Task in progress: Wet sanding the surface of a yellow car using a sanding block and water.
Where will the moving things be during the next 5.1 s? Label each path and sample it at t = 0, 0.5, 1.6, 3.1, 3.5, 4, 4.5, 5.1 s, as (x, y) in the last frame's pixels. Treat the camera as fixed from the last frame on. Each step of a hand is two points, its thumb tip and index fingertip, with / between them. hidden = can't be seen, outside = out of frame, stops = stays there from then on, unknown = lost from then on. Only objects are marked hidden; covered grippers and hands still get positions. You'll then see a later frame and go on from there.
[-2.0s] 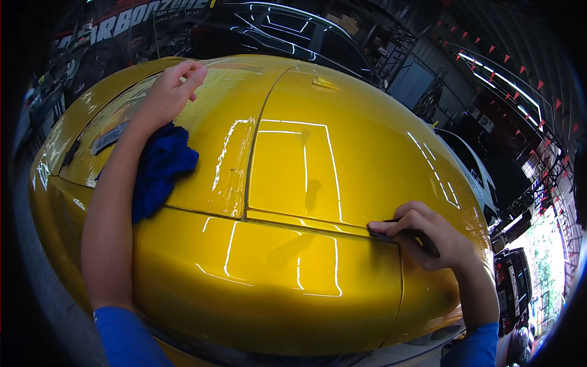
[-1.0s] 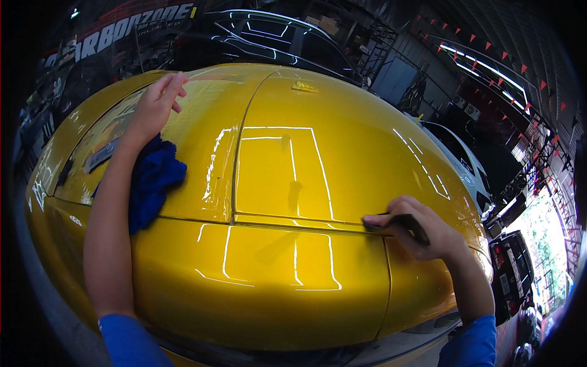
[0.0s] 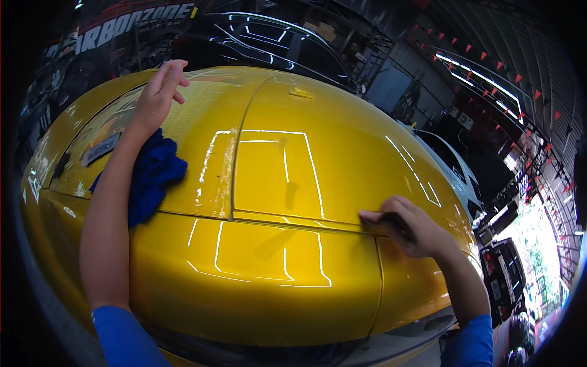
dark sandpaper sheet: (396, 223) (391, 228) (390, 232) (403, 231) (388, 228) (436, 233) (449, 208) (445, 212)
left hand: (177, 65)/(187, 65) (174, 69)/(185, 68) (171, 69)/(182, 71) (173, 75)/(183, 80) (175, 75)/(183, 80) (173, 75)/(183, 79) (189, 80)/(199, 84) (187, 79)/(199, 82)
right hand: (389, 226)/(387, 220) (379, 229)/(377, 222) (388, 231)/(386, 226) (400, 230)/(399, 227) (386, 226)/(385, 224) (418, 223)/(412, 213) (446, 206)/(439, 193) (447, 209)/(434, 201)

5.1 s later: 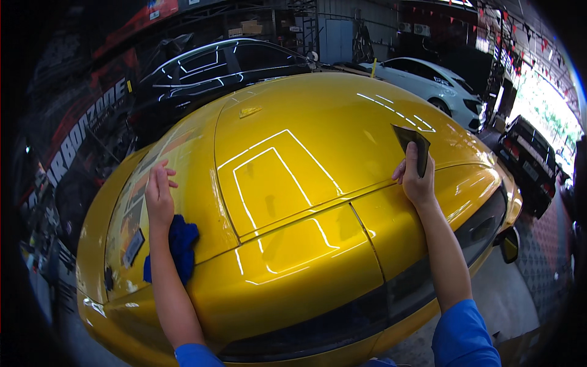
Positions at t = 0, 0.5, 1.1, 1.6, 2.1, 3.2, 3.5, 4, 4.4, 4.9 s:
dark sandpaper sheet: (413, 146) (428, 151) (433, 165) (338, 170) (310, 198) (305, 205) (299, 208) (302, 213) (301, 213) (296, 203)
left hand: (160, 168)/(169, 162) (153, 173)/(162, 167) (157, 173)/(165, 168) (170, 170)/(177, 167) (176, 165)/(180, 161) (177, 162)/(180, 156) (174, 162)/(178, 157) (172, 163)/(176, 156) stops
right hand: (411, 144)/(400, 140) (418, 148)/(408, 144) (427, 160)/(408, 149) (353, 188)/(324, 175) (316, 208)/(285, 191) (318, 217)/(295, 210) stops

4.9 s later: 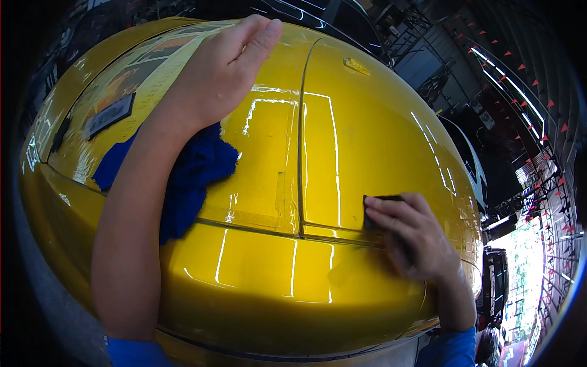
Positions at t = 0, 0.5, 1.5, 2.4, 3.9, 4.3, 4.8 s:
dark sandpaper sheet: (378, 215) (374, 226) (375, 205) (379, 207) (387, 211) (383, 220) (382, 220)
left hand: (278, 34)/(278, 37) (274, 33)/(276, 39) (265, 30)/(270, 40) (271, 29)/(274, 39) (276, 31)/(278, 40) (268, 31)/(273, 40) (270, 30)/(274, 40)
right hand: (389, 247)/(373, 218) (388, 240)/(374, 210) (384, 233)/(372, 207) (386, 230)/(371, 207) (390, 230)/(378, 207) (386, 234)/(374, 210) (387, 236)/(374, 212)

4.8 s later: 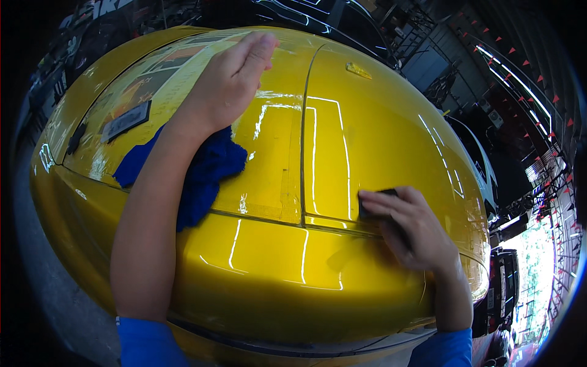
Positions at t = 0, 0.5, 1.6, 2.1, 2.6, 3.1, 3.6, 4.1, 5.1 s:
dark sandpaper sheet: (378, 209) (428, 203) (394, 214) (391, 222) (397, 199) (401, 212) (397, 204) (383, 199) (386, 186)
left hand: (261, 40)/(268, 47) (256, 36)/(264, 41) (307, 47)/(310, 50) (346, 58)/(342, 62) (357, 52)/(352, 59) (344, 49)/(339, 53) (330, 57)/(324, 60) (300, 53)/(297, 53) (299, 50)/(299, 49)
right hand: (384, 225)/(370, 202) (407, 217)/(391, 195) (388, 237)/(383, 209) (397, 243)/(392, 220) (400, 218)/(400, 211) (395, 215)/(396, 206) (395, 207)/(391, 198) (386, 207)/(387, 198) (389, 196)/(389, 188)

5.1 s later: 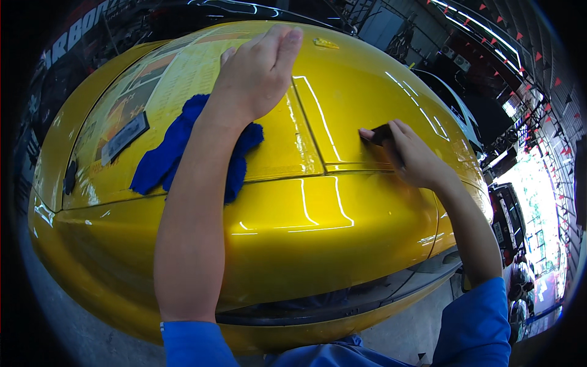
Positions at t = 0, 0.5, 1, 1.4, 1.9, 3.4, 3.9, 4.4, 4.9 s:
dark sandpaper sheet: (382, 136) (379, 146) (382, 156) (389, 155) (382, 139) (391, 151) (378, 143) (397, 158) (379, 137)
left hand: (298, 35)/(289, 36) (301, 35)/(293, 38) (302, 37)/(294, 38) (309, 37)/(296, 39) (307, 39)/(293, 40) (310, 39)/(297, 39) (306, 42)/(293, 43) (316, 41)/(301, 37) (310, 42)/(296, 38)
right hand: (386, 143)/(384, 137) (390, 160)/(386, 150) (395, 173)/(390, 160) (391, 162)/(391, 153) (385, 149)/(386, 142) (393, 158)/(394, 150) (388, 158)/(388, 150) (395, 168)/(396, 161) (388, 151)/(387, 146)

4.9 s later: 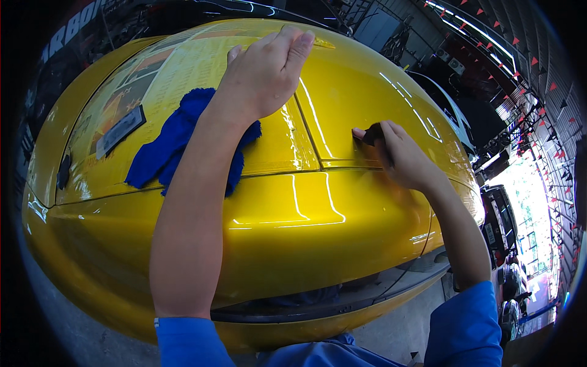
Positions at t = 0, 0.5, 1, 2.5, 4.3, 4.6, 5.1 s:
dark sandpaper sheet: (374, 135) (385, 148) (380, 154) (379, 134) (375, 131) (375, 136) (410, 148)
left hand: (313, 40)/(297, 36) (320, 39)/(303, 34) (314, 41)/(299, 38) (305, 38)/(295, 41) (311, 43)/(299, 49) (310, 41)/(297, 45) (308, 39)/(295, 43)
right hand: (382, 149)/(381, 144) (386, 155)/(385, 147) (386, 165)/(387, 157) (381, 143)/(380, 136) (383, 147)/(381, 141) (379, 148)/(377, 141) (401, 160)/(400, 153)

